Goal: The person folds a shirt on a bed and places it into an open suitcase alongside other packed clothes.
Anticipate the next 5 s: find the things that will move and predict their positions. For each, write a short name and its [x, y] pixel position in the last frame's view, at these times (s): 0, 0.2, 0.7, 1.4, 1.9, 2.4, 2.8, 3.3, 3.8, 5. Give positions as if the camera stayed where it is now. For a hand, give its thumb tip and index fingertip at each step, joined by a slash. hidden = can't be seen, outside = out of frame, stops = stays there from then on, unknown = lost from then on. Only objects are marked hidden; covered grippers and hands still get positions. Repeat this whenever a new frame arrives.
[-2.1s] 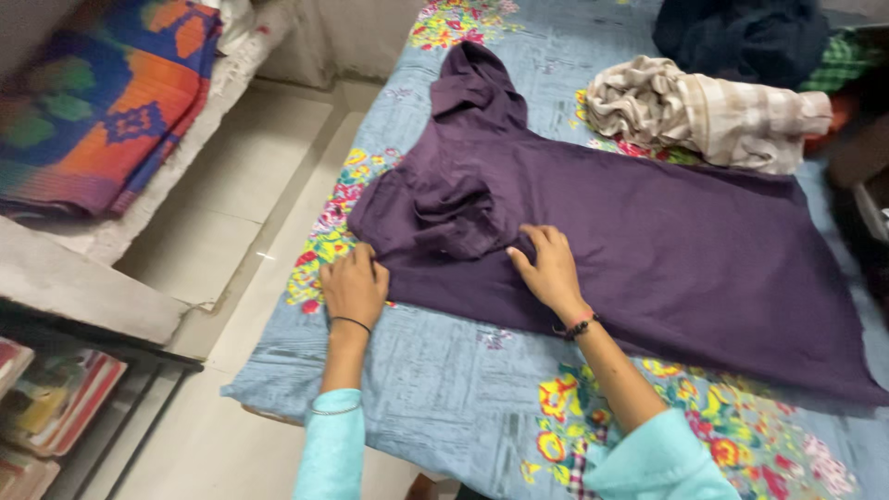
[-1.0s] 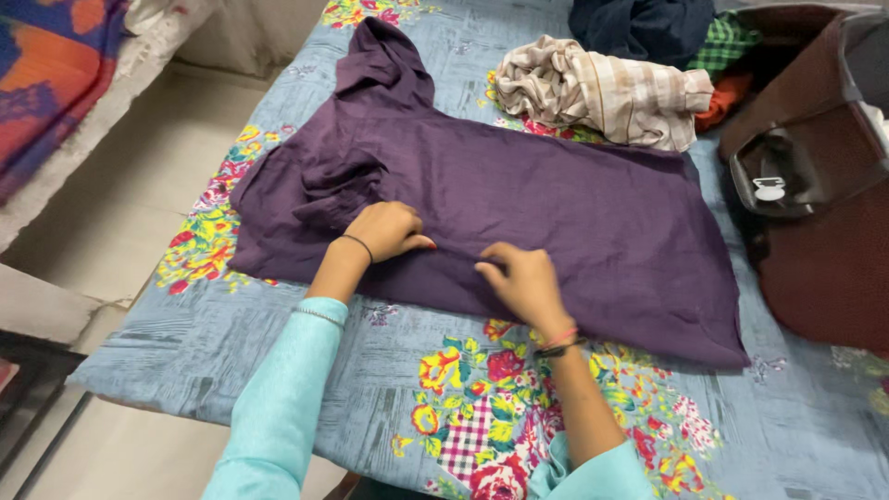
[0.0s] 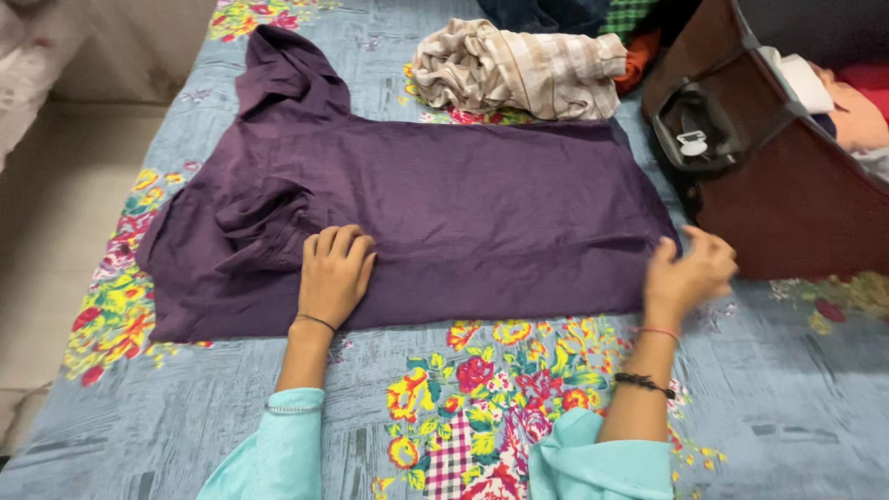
purple long-sleeved shirt: [406, 215] [406, 218] [406, 216] [403, 216] [418, 218] [426, 221] [426, 226] [428, 222] [406, 223] [407, 222]
left hand: [375, 258]/[369, 245] [432, 295]/[425, 289] [456, 319]/[462, 281] [442, 324]/[464, 293] [309, 326]/[341, 294] [240, 325]/[264, 290] [228, 356]/[246, 315] [222, 255]/[202, 263] [218, 250]/[194, 263] [232, 273]/[229, 256]
right hand: [663, 242]/[685, 231] [545, 245]/[564, 217] [616, 259]/[649, 239] [672, 274]/[688, 264] [667, 325]/[651, 294] [687, 317]/[666, 296] [685, 338]/[678, 306] [357, 329]/[336, 303] [252, 288]/[237, 243] [580, 341]/[554, 303]

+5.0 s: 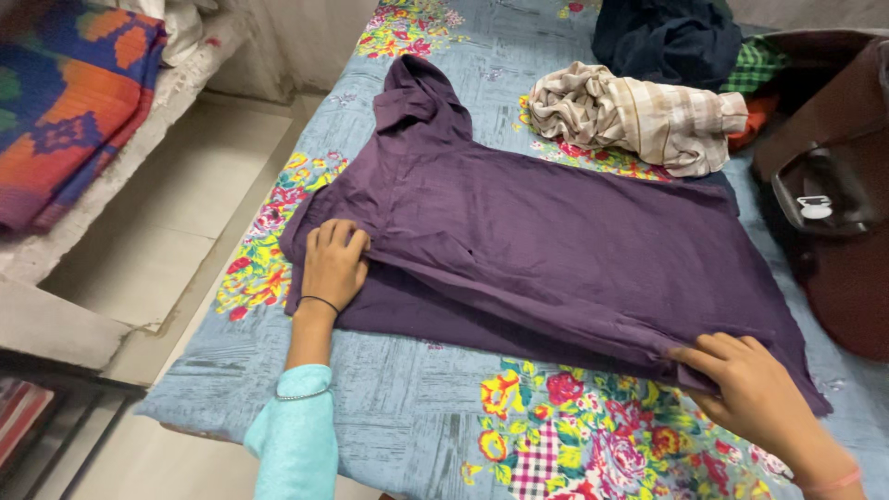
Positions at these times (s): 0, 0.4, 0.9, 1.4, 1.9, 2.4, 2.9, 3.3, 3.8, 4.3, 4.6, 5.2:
left hand: [360, 260]/[364, 244] [360, 248]/[371, 243] [464, 252]/[451, 236] [462, 201]/[461, 196] [423, 236]/[415, 205] [373, 251]/[360, 244] [368, 253]/[363, 243] [366, 253]/[362, 244] [366, 247]/[358, 247] [375, 256]/[355, 249] [376, 264]/[357, 247] [409, 312]/[437, 276]
right hand: [691, 394]/[667, 349] [673, 418]/[659, 397] [648, 361]/[652, 354] [633, 370]/[645, 367] [640, 370]/[640, 339] [520, 276]/[518, 253] [457, 291]/[467, 290] [461, 260]/[467, 267] [476, 224]/[475, 217] [488, 239]/[494, 210] [555, 301]/[551, 256] [669, 393]/[666, 368]

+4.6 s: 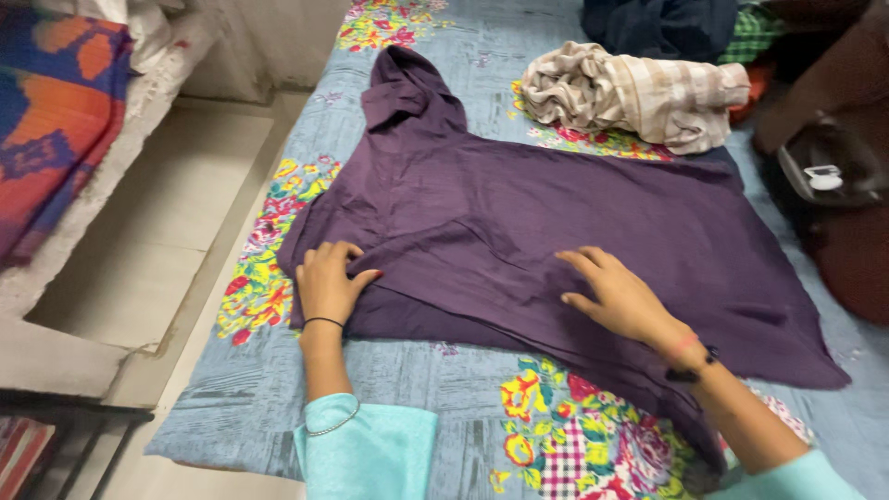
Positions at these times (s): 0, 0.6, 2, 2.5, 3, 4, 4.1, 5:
purple long-sleeved shirt: [531, 243] [533, 256] [534, 254] [522, 254] [509, 251] [518, 249] [516, 245] [524, 240]
left hand: [378, 273]/[357, 256] [416, 321]/[442, 281] [384, 289]/[415, 259] [342, 306]/[366, 283] [323, 333]/[335, 323] [506, 284]/[479, 242] [506, 283]/[481, 240] [630, 304]/[636, 286]
right hand: [566, 299]/[559, 254] [687, 385]/[680, 358] [763, 359]/[786, 316] [771, 351]/[804, 312] [766, 359]/[786, 322] [745, 342]/[777, 308] [706, 343]/[736, 303] [825, 349]/[824, 331]

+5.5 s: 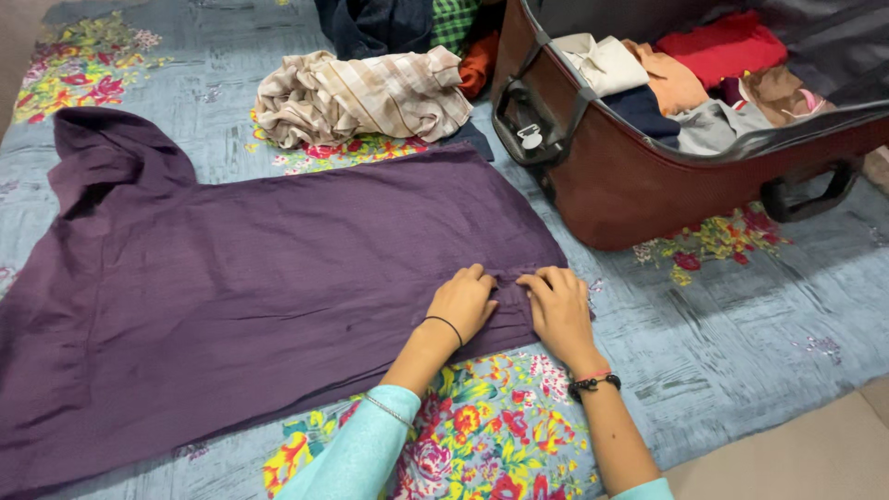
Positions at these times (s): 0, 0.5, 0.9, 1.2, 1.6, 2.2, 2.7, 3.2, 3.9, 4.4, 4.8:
purple long-sleeved shirt: [257, 287] [260, 285] [260, 286] [260, 283] [262, 281] [260, 289] [277, 289] stops
left hand: [496, 307]/[492, 287] [493, 299]/[487, 293] [491, 291]/[489, 284] [486, 299]/[493, 282] [492, 306]/[494, 282] [425, 349]/[406, 303] [397, 363]/[367, 313] [265, 369]/[233, 325] [218, 374]/[187, 328] [158, 374]/[129, 358] [101, 400]/[73, 427]
right hand: [530, 295]/[521, 283] [535, 290]/[534, 281] [551, 282]/[547, 275] [548, 284]/[545, 275] [500, 307]/[511, 269] [503, 302]/[521, 266] [462, 333]/[463, 290] [466, 331]/[467, 288] [250, 398]/[222, 350] [189, 381]/[170, 332] [187, 378]/[169, 329]

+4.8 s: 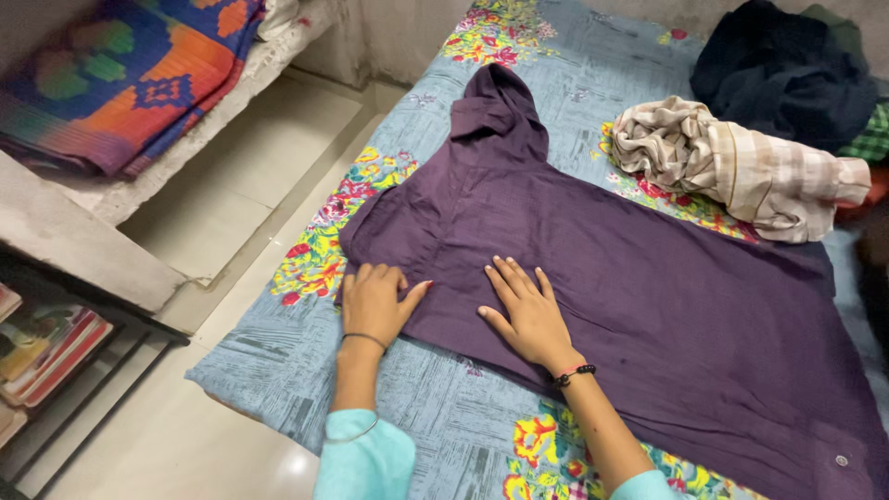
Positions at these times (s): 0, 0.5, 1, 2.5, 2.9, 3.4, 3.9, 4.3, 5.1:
purple long-sleeved shirt: [590, 292] [590, 292] [590, 292] [590, 292] [559, 250] [529, 259] [539, 239] [559, 276] [562, 299]
left hand: [428, 288]/[400, 293] [390, 284]/[363, 296] [361, 265]/[334, 273] [473, 199]/[460, 188] [465, 206]/[458, 175] [466, 200]/[458, 168] [431, 195]/[433, 182] [418, 186]/[417, 180] [407, 183]/[400, 179]
right hand: [482, 311]/[489, 267] [482, 312]/[490, 270] [480, 312]/[489, 267] [480, 285]/[486, 253] [493, 130]/[504, 110] [498, 111]/[520, 71] [523, 97]/[526, 70] [541, 198]/[541, 176] [450, 322]/[454, 290]

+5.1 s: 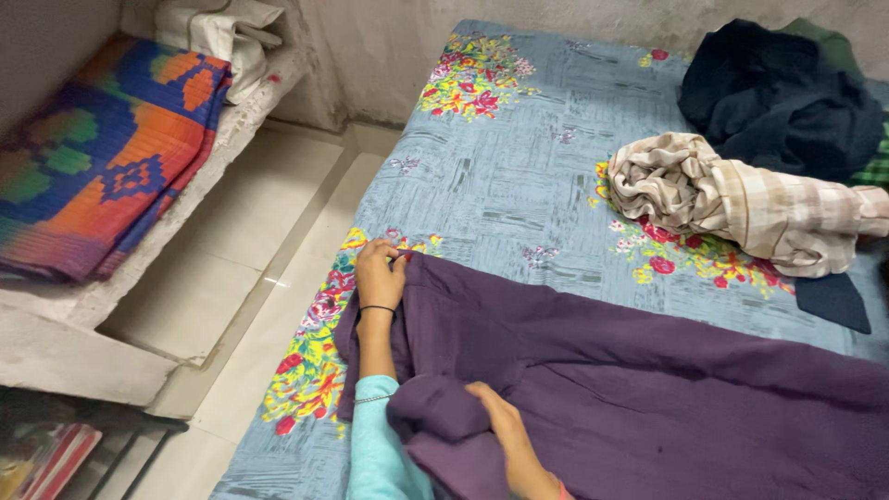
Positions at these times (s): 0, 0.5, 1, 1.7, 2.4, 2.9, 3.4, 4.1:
purple long-sleeved shirt: [590, 389] [616, 411] [633, 439] [618, 428] [592, 404] [585, 404] [587, 404] [588, 413]
left hand: [403, 258]/[395, 255] [399, 261]/[391, 259] [510, 351]/[500, 335] [531, 374]/[528, 368] [542, 382]/[538, 369] [542, 382]/[540, 368] [542, 381]/[540, 367] [536, 386]/[545, 367]
right hand: [470, 432]/[469, 391] [457, 452]/[448, 409] [532, 461]/[511, 412] [625, 395]/[605, 381] [861, 429]/outside [888, 434]/outside [876, 409]/[879, 408] [886, 470]/outside

